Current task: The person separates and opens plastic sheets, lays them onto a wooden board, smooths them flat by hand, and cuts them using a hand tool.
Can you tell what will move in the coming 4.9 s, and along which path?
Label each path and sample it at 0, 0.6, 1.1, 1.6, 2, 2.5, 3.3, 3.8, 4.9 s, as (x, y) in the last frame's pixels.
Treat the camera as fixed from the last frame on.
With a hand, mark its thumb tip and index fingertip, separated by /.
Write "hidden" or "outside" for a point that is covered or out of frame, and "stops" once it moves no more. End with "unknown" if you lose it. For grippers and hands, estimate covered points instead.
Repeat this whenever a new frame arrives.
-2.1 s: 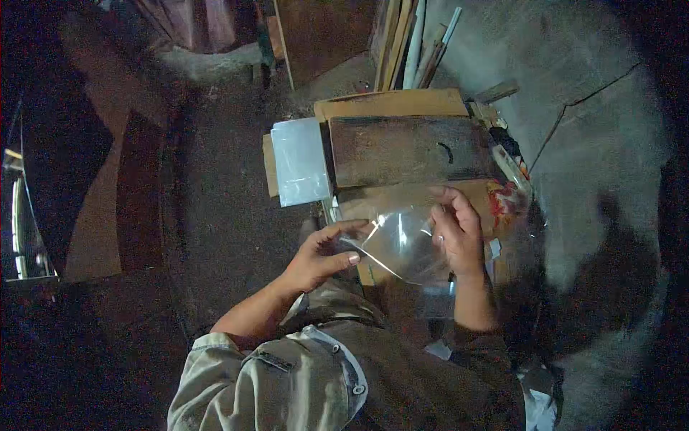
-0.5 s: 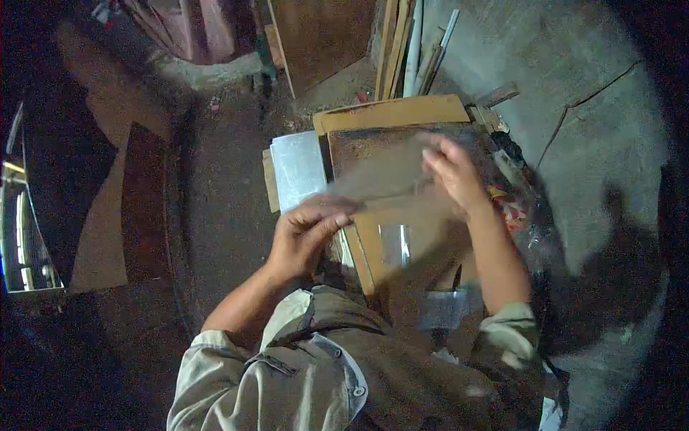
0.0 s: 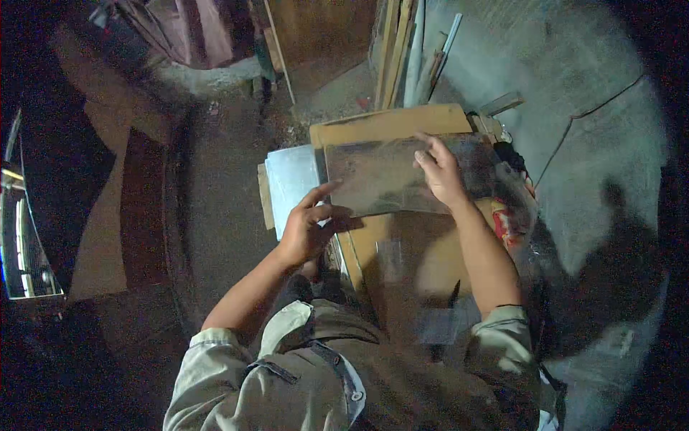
large clear plastic sheet: (379, 179) (373, 172) (371, 175) (373, 179) (373, 179) (369, 177) (375, 187) (379, 193) (382, 202)
left hand: (340, 224)/(349, 211) (338, 189)/(334, 181) (355, 180)/(360, 152) (360, 186)/(357, 146) (381, 227)/(379, 180) (374, 246)/(376, 205) (382, 223)/(369, 182) (378, 241)/(370, 199) (386, 245)/(370, 204)
right hand: (417, 154)/(418, 132) (404, 160)/(410, 137) (384, 207)/(387, 181) (402, 210)/(397, 209) (384, 180)/(383, 155) (366, 169)/(368, 144) (376, 170)/(380, 146) (384, 177)/(387, 151) (397, 196)/(394, 174)

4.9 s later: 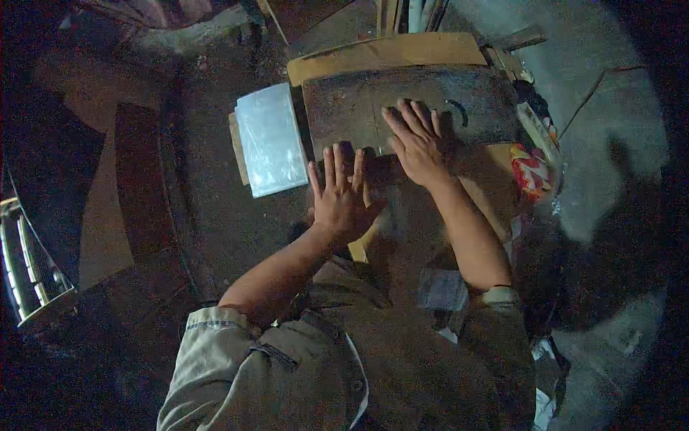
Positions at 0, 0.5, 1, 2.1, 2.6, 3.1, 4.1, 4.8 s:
curved dark smoldering stick: (461, 110) (459, 108) (470, 100) (467, 77) stops
small clear plastic piece: hidden hidden hidden hidden hidden hidden (396, 207) (404, 223)
left hand: (381, 199)/(359, 149) (383, 200)/(358, 151) (383, 201)/(361, 151) (383, 202)/(363, 151) (377, 198)/(360, 151) (369, 225)/(373, 185) (366, 255)/(378, 222) (395, 231)/(392, 213)
right hand: (394, 138)/(389, 110) (457, 122)/(470, 110) (467, 103)/(474, 106) (464, 78)/(473, 81) (397, 125)/(400, 99) (417, 156)/(427, 137) (407, 216)/(409, 216) (421, 231)/(418, 226)

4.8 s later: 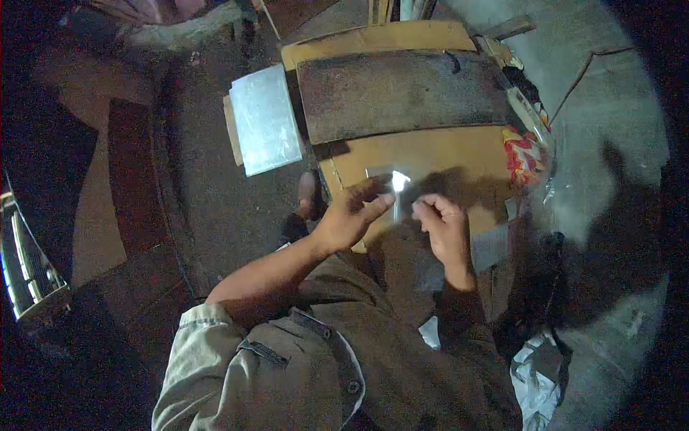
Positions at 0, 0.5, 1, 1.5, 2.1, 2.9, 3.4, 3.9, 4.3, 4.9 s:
curved dark smoldering stick: (454, 60) (454, 60) (454, 60) (454, 60) (454, 60) (454, 60) (456, 61) (440, 70) (388, 125) (389, 121)
small clear plastic piece: (401, 196) (390, 189) (391, 157) (394, 152) stops
left hand: (391, 202)/(388, 186) (379, 175)/(378, 180) (373, 184)/(366, 170) (404, 186)/(389, 144) (402, 175)/(383, 135) stops
right hand: (418, 204)/(414, 200) (402, 190)/(399, 190) (399, 155)/(397, 159) (396, 158)/(395, 152) (403, 147)/(411, 124) (407, 148)/(406, 119) (457, 73)/(470, 72) (447, 80)/(450, 80) (402, 130)/(405, 125) (403, 127)/(405, 121)

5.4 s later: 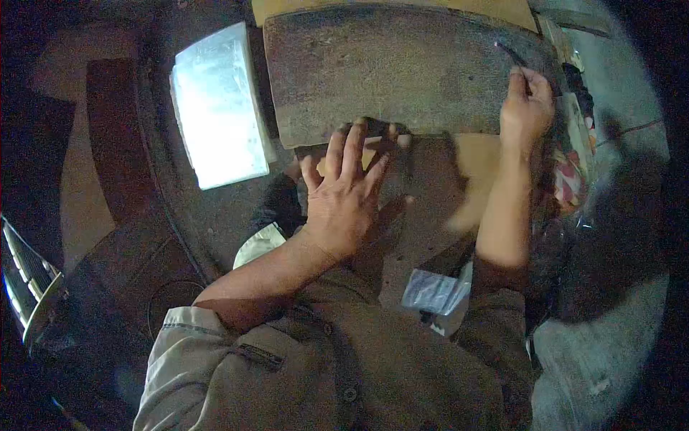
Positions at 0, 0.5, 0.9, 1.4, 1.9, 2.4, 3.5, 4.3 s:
large clear plastic sheet: (381, 112) (381, 112) (379, 126) (370, 208) outside (213, 156) (363, 123) (366, 118)
left hand: (391, 196)/(388, 147) (370, 253)/(361, 213) (346, 215)/(337, 186) (313, 203)/(332, 198) (237, 415)/(245, 420) (94, 108)/(98, 90) (327, 155)/(317, 90) (330, 185)/(314, 118)
right hand: (514, 66)/(522, 68) (455, 134)/(463, 134) (388, 138)/(394, 146) (365, 262)/(368, 256) (367, 416)/(381, 430) (402, 205)/(403, 205) (386, 63)/(399, 22) (393, 101)/(401, 59)

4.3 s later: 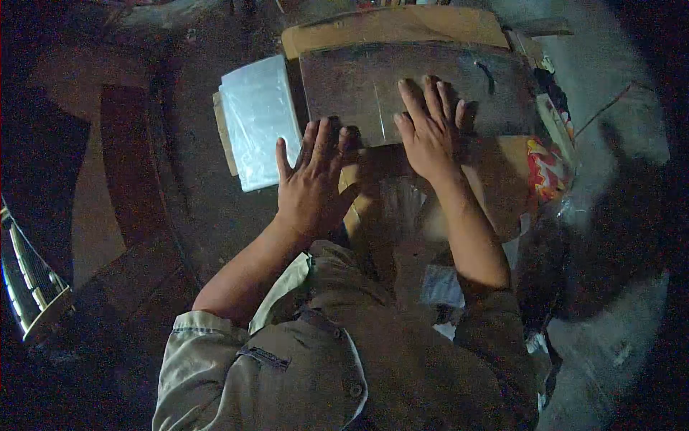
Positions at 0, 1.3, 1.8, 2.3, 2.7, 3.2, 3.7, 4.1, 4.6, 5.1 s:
small clear plastic piece: hidden (404, 205) (432, 202) (426, 219) (429, 216) (429, 212) (396, 194) (398, 169) (402, 165) (402, 161)
left hand: (357, 184)/(345, 129) (368, 252)/(381, 218) (366, 244)/(378, 214) (418, 235)/(421, 200) (420, 227)/(421, 198) (416, 225)/(417, 220) (384, 189)/(381, 183) (374, 215)/(370, 185) (417, 209)/(394, 156) (414, 202)/(392, 148)
right hand: (401, 116)/(405, 83) (416, 204)/(419, 206) (446, 199)/(445, 200) (446, 230)/(445, 234) (454, 218)/(444, 225) (450, 202)/(437, 211) (404, 198)/(402, 194) (401, 161)/(402, 164) (405, 168)/(406, 159) (402, 159)/(403, 158)

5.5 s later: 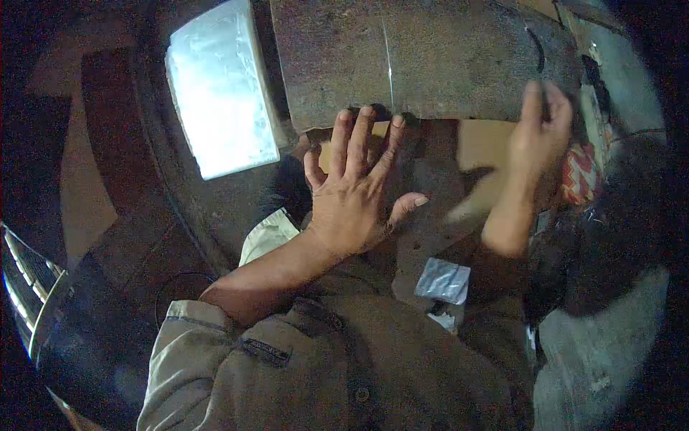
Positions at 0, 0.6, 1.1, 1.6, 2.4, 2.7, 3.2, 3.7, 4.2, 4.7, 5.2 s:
large clear plastic sheet: (392, 95) (392, 95) (392, 95) (392, 95) (392, 95) (392, 95) (391, 104) (370, 211) (392, 322) (534, 251) (587, 240)
curved dark smoldering stick: (538, 48) (540, 50) (434, 95) (416, 109) (528, 47) (522, 49) stops
left hand: (419, 200)/(400, 126) (421, 201)/(399, 125) (422, 198)/(398, 123) (419, 198)/(398, 123) (411, 201)/(403, 135) (385, 235)/(380, 180) (354, 212)/(343, 173) (290, 227)/(352, 202) (355, 364)/(358, 316) (336, 336)/(350, 305) (347, 340)/(354, 302)
right hand: (531, 83)/(546, 84) (538, 55)/(548, 63) (454, 111)/(459, 100) (436, 120)/(438, 109) (526, 56)/(532, 57) (495, 115)/(507, 113) (401, 124)/(401, 125) (389, 263)/(378, 255) (453, 364)/(451, 350) (591, 296)/(589, 285) (606, 286)/(609, 272)

